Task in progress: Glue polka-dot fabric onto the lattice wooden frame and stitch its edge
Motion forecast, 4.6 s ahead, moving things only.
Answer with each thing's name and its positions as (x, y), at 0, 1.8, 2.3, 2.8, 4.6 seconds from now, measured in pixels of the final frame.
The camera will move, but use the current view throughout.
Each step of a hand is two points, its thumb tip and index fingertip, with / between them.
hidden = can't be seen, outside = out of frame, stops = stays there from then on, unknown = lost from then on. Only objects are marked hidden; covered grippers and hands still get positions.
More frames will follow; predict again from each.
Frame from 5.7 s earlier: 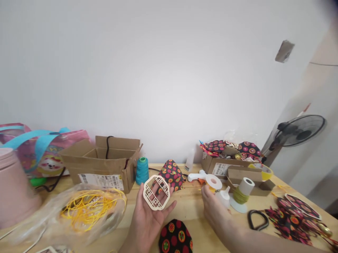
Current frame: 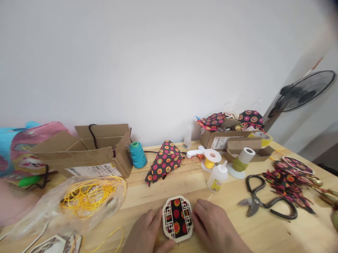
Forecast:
lattice wooden frame: (177, 219) (177, 217) (176, 214) (158, 208) (158, 197)
round black polka-dot fabric piece: (178, 218) (177, 217) (176, 214) (158, 207) (159, 196)
right hand: (193, 212)/(194, 222) (188, 229)/(183, 200) (183, 212)/(180, 202) (168, 199)/(170, 194) (166, 198)/(164, 199)

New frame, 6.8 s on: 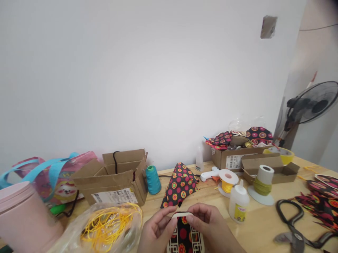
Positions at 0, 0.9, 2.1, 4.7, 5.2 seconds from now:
lattice wooden frame: (185, 235) (185, 239) (192, 238) hidden hidden
round black polka-dot fabric piece: (184, 235) (185, 240) (192, 238) (179, 245) (182, 248)
left hand: (177, 218)/(178, 210) (179, 225)/(182, 219) (181, 221)/(184, 217) (170, 229)/(183, 226) unknown
right hand: (187, 217)/(187, 219) (184, 220)/(183, 224) (187, 210)/(185, 215) (190, 224)/(181, 214) (190, 230)/(183, 230)

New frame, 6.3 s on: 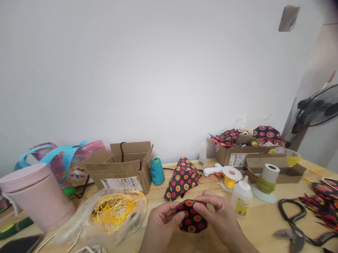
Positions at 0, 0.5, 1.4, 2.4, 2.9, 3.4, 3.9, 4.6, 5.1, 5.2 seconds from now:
round black polka-dot fabric piece: (192, 216) (189, 210) (189, 209) (191, 214) (191, 213) (195, 218) (185, 203) (187, 201) (183, 209) (187, 215)
left hand: (187, 213)/(187, 204) (185, 220)/(190, 211) (182, 213)/(187, 205) (185, 217)/(191, 210) (183, 217)/(187, 203) (192, 220)/(194, 221) (187, 211)/(187, 204) (188, 212)/(188, 206) (180, 204)/(179, 193) (182, 205)/(184, 196)
right hand: (193, 204)/(191, 204) (193, 220)/(187, 213) (191, 211)/(189, 208) (194, 219)/(187, 211) (193, 217)/(190, 211) (194, 200)/(190, 203) (192, 200)/(194, 211) (184, 223)/(185, 210) (188, 208)/(184, 215) (189, 205)/(185, 205)

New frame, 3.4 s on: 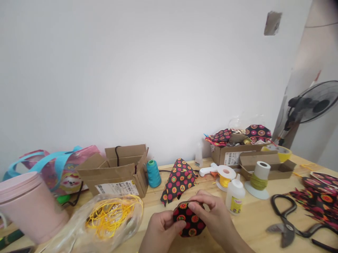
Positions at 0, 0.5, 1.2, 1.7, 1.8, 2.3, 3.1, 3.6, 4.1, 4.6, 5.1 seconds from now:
round black polka-dot fabric piece: (190, 219) (180, 204) (182, 203) (178, 211) (182, 217) (187, 221) (188, 217) (187, 220) (189, 221) (189, 223) (181, 209)
left hand: (187, 221)/(189, 222) (182, 212)/(182, 205) (184, 214)/(183, 208) (175, 205)/(175, 195) (177, 207)/(179, 198) (179, 211)/(185, 203) (181, 223)/(189, 215) (180, 218)/(187, 213) (181, 214)/(184, 198) (182, 215)/(187, 204) (176, 206)/(174, 198)
right hand: (189, 201)/(185, 204) (187, 201)/(189, 212) (179, 225)/(180, 211) (183, 209)/(179, 217) (184, 206)/(180, 206) (187, 205)/(185, 214) (186, 220)/(180, 214) (187, 213)/(182, 214) (188, 202)/(188, 209) (189, 197)/(188, 214) (186, 208)/(181, 207)

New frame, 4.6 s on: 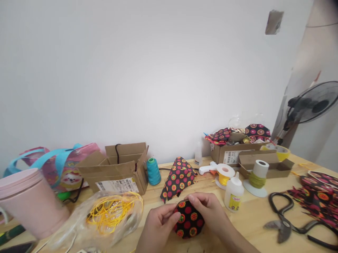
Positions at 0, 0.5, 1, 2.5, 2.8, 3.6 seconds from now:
round black polka-dot fabric piece: (189, 219) (181, 206) (180, 204) (179, 215) (178, 218) (185, 226)
left hand: (182, 212)/(186, 201) (175, 203)/(174, 195) (176, 203)/(171, 189) (175, 210)/(175, 197) (174, 208)/(175, 197) (181, 216)/(180, 200)
right hand: (188, 194)/(187, 210) (186, 205)/(181, 204) (186, 203)/(181, 201) (180, 215)/(178, 212) (180, 211)/(180, 222) (185, 214)/(179, 204)

